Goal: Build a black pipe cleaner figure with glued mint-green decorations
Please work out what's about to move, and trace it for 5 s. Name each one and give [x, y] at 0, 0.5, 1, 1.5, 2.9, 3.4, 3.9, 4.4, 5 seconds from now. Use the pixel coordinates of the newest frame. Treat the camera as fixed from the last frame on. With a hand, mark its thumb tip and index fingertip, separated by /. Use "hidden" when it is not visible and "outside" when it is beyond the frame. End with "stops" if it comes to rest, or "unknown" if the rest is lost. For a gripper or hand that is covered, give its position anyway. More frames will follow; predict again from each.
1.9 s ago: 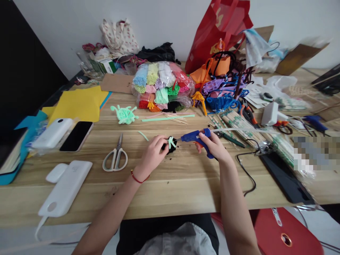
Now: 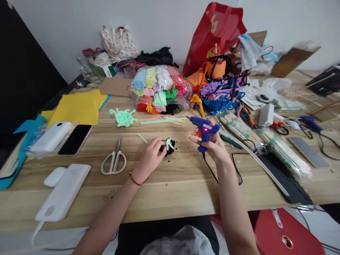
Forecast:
blue hot glue gun: [204, 127] [193, 133] [199, 135] stops
left hand: [165, 148]/[167, 148] [165, 147]/[167, 148] [166, 147]/[170, 147] [167, 148]/[171, 148] [168, 148]/[173, 147] [168, 149]/[174, 147] [168, 149]/[174, 147] [165, 147]/[166, 145] [169, 148]/[170, 146]
right hand: [202, 141]/[206, 121] [200, 143]/[190, 132] [181, 144]/[176, 142] [180, 142]/[176, 143] [179, 145]/[178, 146] [180, 147]/[180, 146] [180, 146]/[180, 146] [180, 144]/[179, 142] [177, 147]/[174, 147]

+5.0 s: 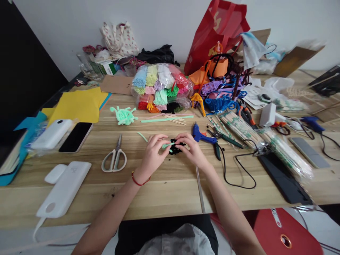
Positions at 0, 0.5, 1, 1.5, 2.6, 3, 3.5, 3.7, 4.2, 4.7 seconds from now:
blue hot glue gun: [199, 135] [199, 135] [199, 135] [199, 135] [199, 135] [199, 135] [203, 125] [200, 123] [197, 129] [195, 135]
black pipe cleaner figure with mint-green top: [174, 147] [176, 146] [176, 146] [176, 146] [175, 149] [174, 149] [163, 140] stops
left hand: [169, 146]/[171, 144] [170, 147]/[172, 145] [170, 147]/[172, 147] [170, 147]/[173, 147] [169, 152]/[170, 144] [170, 152]/[170, 138] [165, 145]/[159, 133] [165, 145]/[159, 133] [167, 147]/[161, 134] [167, 148]/[162, 134]
right hand: [177, 146]/[175, 145] [179, 144]/[176, 144] [179, 144]/[176, 144] [178, 145]/[176, 145] [181, 141]/[179, 140] [185, 141]/[180, 136] [200, 132]/[201, 121] [202, 129]/[197, 124] [198, 132]/[194, 133] [196, 136]/[196, 137]

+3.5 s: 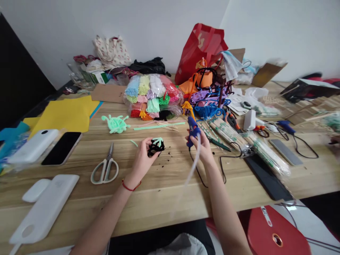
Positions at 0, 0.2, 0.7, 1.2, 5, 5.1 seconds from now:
blue hot glue gun: [193, 131] [190, 130] [188, 136] [186, 141] stops
right hand: [191, 138]/[191, 128] [193, 135]/[188, 131] [188, 138]/[186, 139] [187, 142]/[187, 143] [184, 145]/[187, 143] [184, 145]/[187, 143]

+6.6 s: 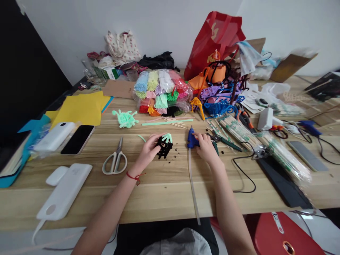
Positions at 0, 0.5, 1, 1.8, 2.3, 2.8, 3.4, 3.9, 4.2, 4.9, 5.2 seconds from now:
left hand: [161, 147]/[165, 136] [161, 146]/[160, 144] [164, 147]/[163, 143] [168, 150]/[168, 149] stops
right hand: [200, 147]/[193, 136] [178, 152]/[177, 142] [170, 155]/[175, 146] [177, 149]/[172, 146] [177, 150]/[173, 149] stops

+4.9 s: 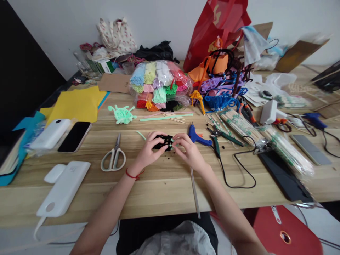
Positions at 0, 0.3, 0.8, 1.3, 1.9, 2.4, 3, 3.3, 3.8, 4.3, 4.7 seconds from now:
black pipe cleaner figure with mint-green top: [165, 143] [165, 143] [165, 144] [167, 150] [166, 149] [167, 152] [167, 146] [169, 146] [169, 141] stops
short mint-green pipe cleaner piece: [141, 135] [141, 135] [141, 135] [141, 135] [141, 135] [141, 135] [141, 135] [141, 135] [142, 136] [142, 136] [156, 132]
left hand: [167, 146]/[165, 148] [168, 146]/[165, 148] [161, 138]/[167, 136] [165, 143]/[169, 142] [165, 142]/[170, 142] [166, 144]/[171, 142] [165, 141]/[168, 145] [165, 140]/[168, 142] [148, 141]/[141, 131] [147, 140]/[143, 133] [161, 142]/[151, 128]
right hand: [175, 148]/[173, 147] [175, 147]/[172, 147] [180, 142]/[177, 135] [178, 146]/[176, 142] [176, 145]/[176, 144] [176, 147]/[177, 147] [177, 144]/[176, 142] [176, 144]/[177, 138] [174, 144]/[173, 137] [174, 143]/[173, 137] [177, 144]/[174, 140]

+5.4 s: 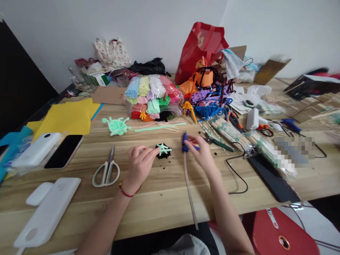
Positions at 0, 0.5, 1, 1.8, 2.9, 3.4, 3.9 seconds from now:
left hand: [156, 154]/[161, 150] [156, 154]/[161, 148] [152, 152]/[158, 149] [154, 154]/[161, 152] [159, 156]/[159, 159] stops
right hand: [187, 145]/[188, 140] [198, 149]/[196, 143] [159, 161]/[161, 162] [168, 158]/[162, 161] [165, 155]/[160, 152] [167, 155]/[161, 153] [163, 155]/[163, 155]

